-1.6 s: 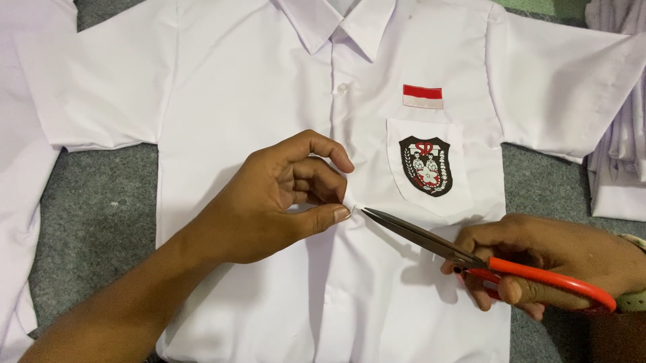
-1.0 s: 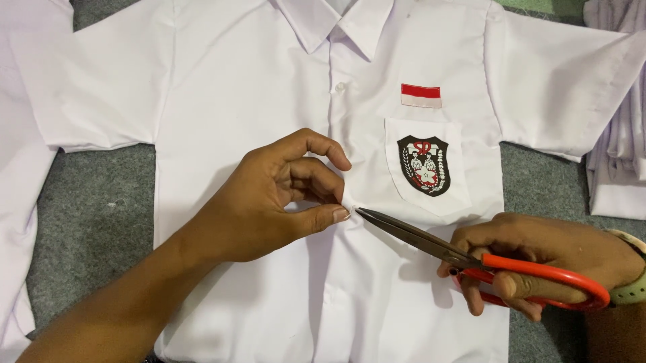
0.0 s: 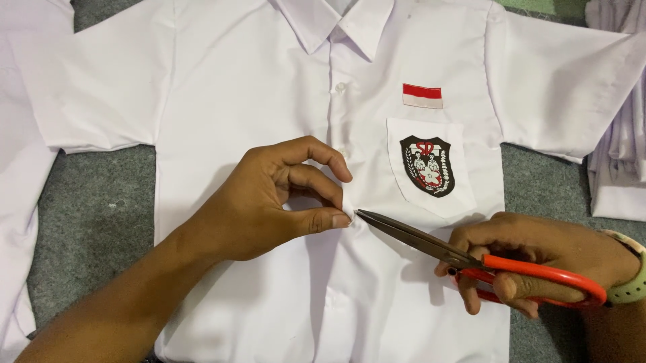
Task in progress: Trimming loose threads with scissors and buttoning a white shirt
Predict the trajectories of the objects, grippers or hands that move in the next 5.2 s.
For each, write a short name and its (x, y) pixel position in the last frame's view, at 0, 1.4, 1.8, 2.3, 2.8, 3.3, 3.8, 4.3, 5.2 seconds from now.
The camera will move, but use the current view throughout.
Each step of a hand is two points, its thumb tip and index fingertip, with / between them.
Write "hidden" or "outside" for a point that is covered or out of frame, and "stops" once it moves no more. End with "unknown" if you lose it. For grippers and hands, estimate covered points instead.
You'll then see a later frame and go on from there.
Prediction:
red-handled scissors: (468, 263) (460, 253) (484, 244) (464, 216) (468, 218) (461, 221) (457, 223) (454, 228) (451, 226)
left hand: (347, 222)/(345, 186) (349, 219)/(347, 180) (347, 214)/(354, 201) (351, 208)/(358, 206) (342, 210)/(348, 217) (345, 208)/(341, 212) (343, 210)/(343, 188) (344, 213)/(339, 175) (343, 204)/(333, 163)
right hand: (484, 286)/(447, 284) (485, 265)/(446, 288) (480, 295)/(462, 235) (466, 261)/(469, 197) (467, 265)/(473, 200) (469, 254)/(476, 194) (464, 242)/(475, 190) (466, 244)/(471, 194) (467, 248)/(468, 199)

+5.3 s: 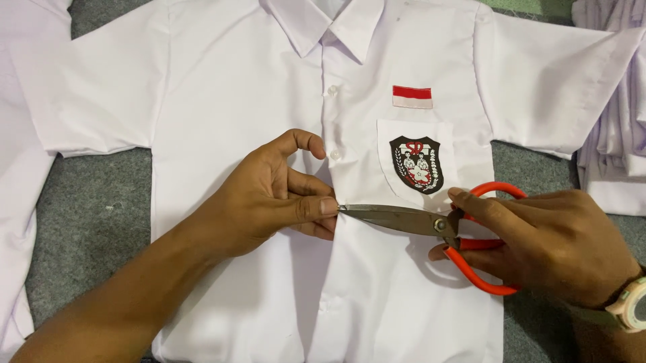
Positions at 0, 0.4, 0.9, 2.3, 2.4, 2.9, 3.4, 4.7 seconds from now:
red-handled scissors: (442, 226) (448, 223) (485, 209) outside outside outside outside outside
white short-sleeved shirt with flag and badge: (325, 190) (325, 192) (327, 197) (306, 214) (307, 214) (306, 217) stops
left hand: (333, 205)/(323, 165) (335, 208)/(325, 175) (328, 310)/(376, 200) (307, 332)/(300, 259) (307, 336)/(298, 259) (308, 338)/(298, 266) (309, 347)/(304, 263) (313, 358)/(310, 294)
right hand: (462, 248)/(459, 196) (452, 253)/(465, 191) (459, 251)/(495, 180) outside outside outside outside outside

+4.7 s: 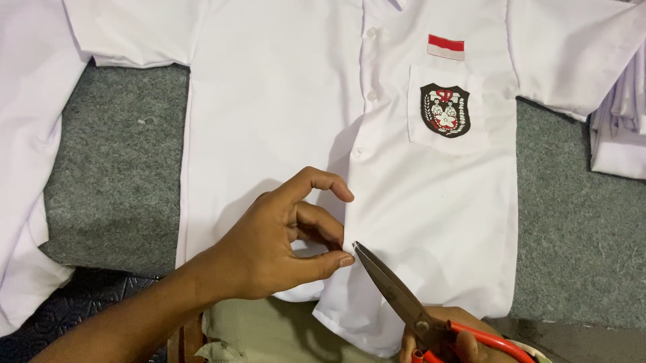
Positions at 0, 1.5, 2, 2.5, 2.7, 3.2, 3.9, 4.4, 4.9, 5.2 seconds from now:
red-handled scissors: (424, 327) (411, 329) (407, 324) (392, 325) (389, 318) (388, 319) (399, 344) (458, 312) (427, 292) (426, 287)
left hand: (348, 265)/(348, 207) (352, 268)/(360, 234) (351, 260)/(364, 213) (351, 253)/(361, 211) (347, 248)/(360, 204) (349, 250)/(361, 209) (344, 252)/(359, 214) (355, 252)/(354, 243) (344, 244)/(345, 237) (343, 244)/(354, 236)
right hand: (471, 333)/outside (442, 339)/(380, 356) (435, 322)/(372, 353) (422, 327)/(356, 344) (424, 319)/(352, 333) (417, 321)/(354, 331) outside/(360, 354) (429, 330)/(460, 290) (424, 309)/(440, 273) (431, 314)/(436, 268)

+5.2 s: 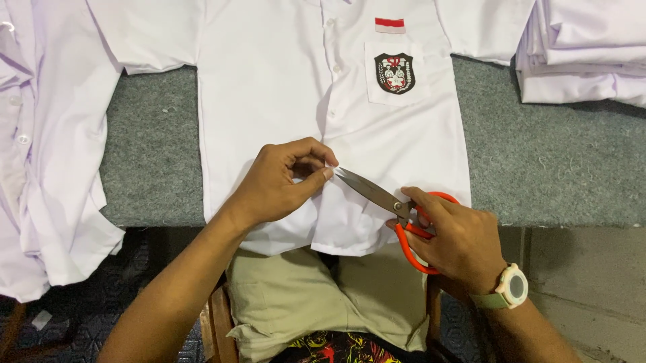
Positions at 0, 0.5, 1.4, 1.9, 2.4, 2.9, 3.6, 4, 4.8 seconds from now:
red-handled scissors: (401, 209) (399, 208) (392, 204) (389, 199) (384, 194) (379, 193) (531, 162) (535, 157) (534, 152)
left hand: (327, 172)/(334, 164) (326, 166)/(334, 167) (326, 158)/(327, 164) (325, 158)/(327, 162) (327, 156)/(326, 165) (327, 157)/(327, 166) (231, 258)/(225, 284) (218, 266)/(228, 255) (333, 94)/(341, 72)
right hand: (409, 231)/(405, 190) (407, 228)/(402, 187) (390, 225)/(401, 188) (387, 219)/(400, 179) (387, 212)/(395, 174) (385, 210)/(390, 172) (523, 193)/(535, 155) (538, 181)/(548, 148) (337, 128)/(336, 98)

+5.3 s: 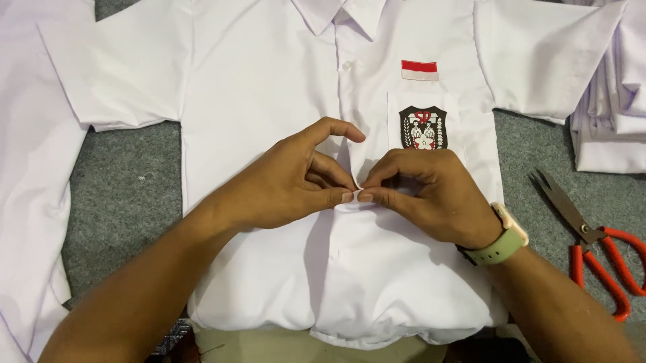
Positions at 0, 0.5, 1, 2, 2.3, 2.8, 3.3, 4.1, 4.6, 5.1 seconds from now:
white short-sleeved shirt with flag and badge: (343, 163) (342, 172) (343, 184) (342, 162) (341, 168) (340, 173) (341, 171) (345, 193) (346, 181) (347, 182)
left hand: (354, 198)/(364, 147) (344, 211)/(365, 162) (303, 267)/(312, 246) (229, 337)/(225, 322) (199, 350)/(205, 344) (194, 351)/(200, 326) (183, 361)/(184, 320) (349, 226)/(359, 207) (345, 220)/(348, 217) (348, 216)/(350, 219)
right hand: (364, 195)/(364, 193) (384, 187)/(380, 183) (383, 197)/(379, 195) (469, 326)/(470, 338) (499, 338)/(485, 338) (512, 336)/(503, 331) (514, 338)/(506, 323) (375, 209)/(383, 223) (379, 214)/(369, 227) (376, 210)/(371, 216)

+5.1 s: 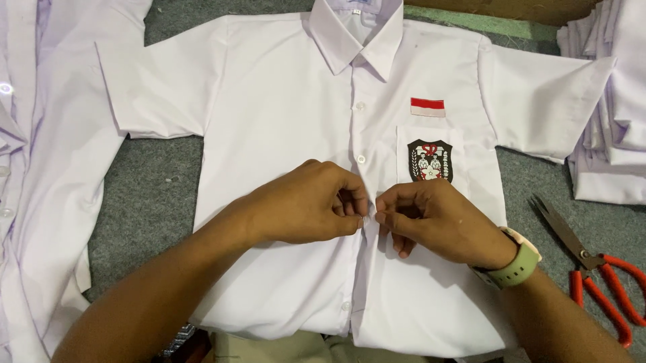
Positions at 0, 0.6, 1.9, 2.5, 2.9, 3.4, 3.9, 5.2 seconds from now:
left hand: (355, 220)/(357, 224) (356, 221)/(360, 207) (364, 216)/(361, 215) (358, 213)/(357, 212) (359, 211)/(355, 213) (357, 213)/(355, 214) (352, 216)/(350, 217) (346, 223)/(354, 192)
right hand: (381, 220)/(376, 225) (373, 218)/(367, 221) (361, 226)/(361, 217) (364, 230)/(362, 215) (364, 229)/(363, 213) (363, 228)/(363, 213) (364, 228)/(362, 214) (365, 221)/(368, 231)

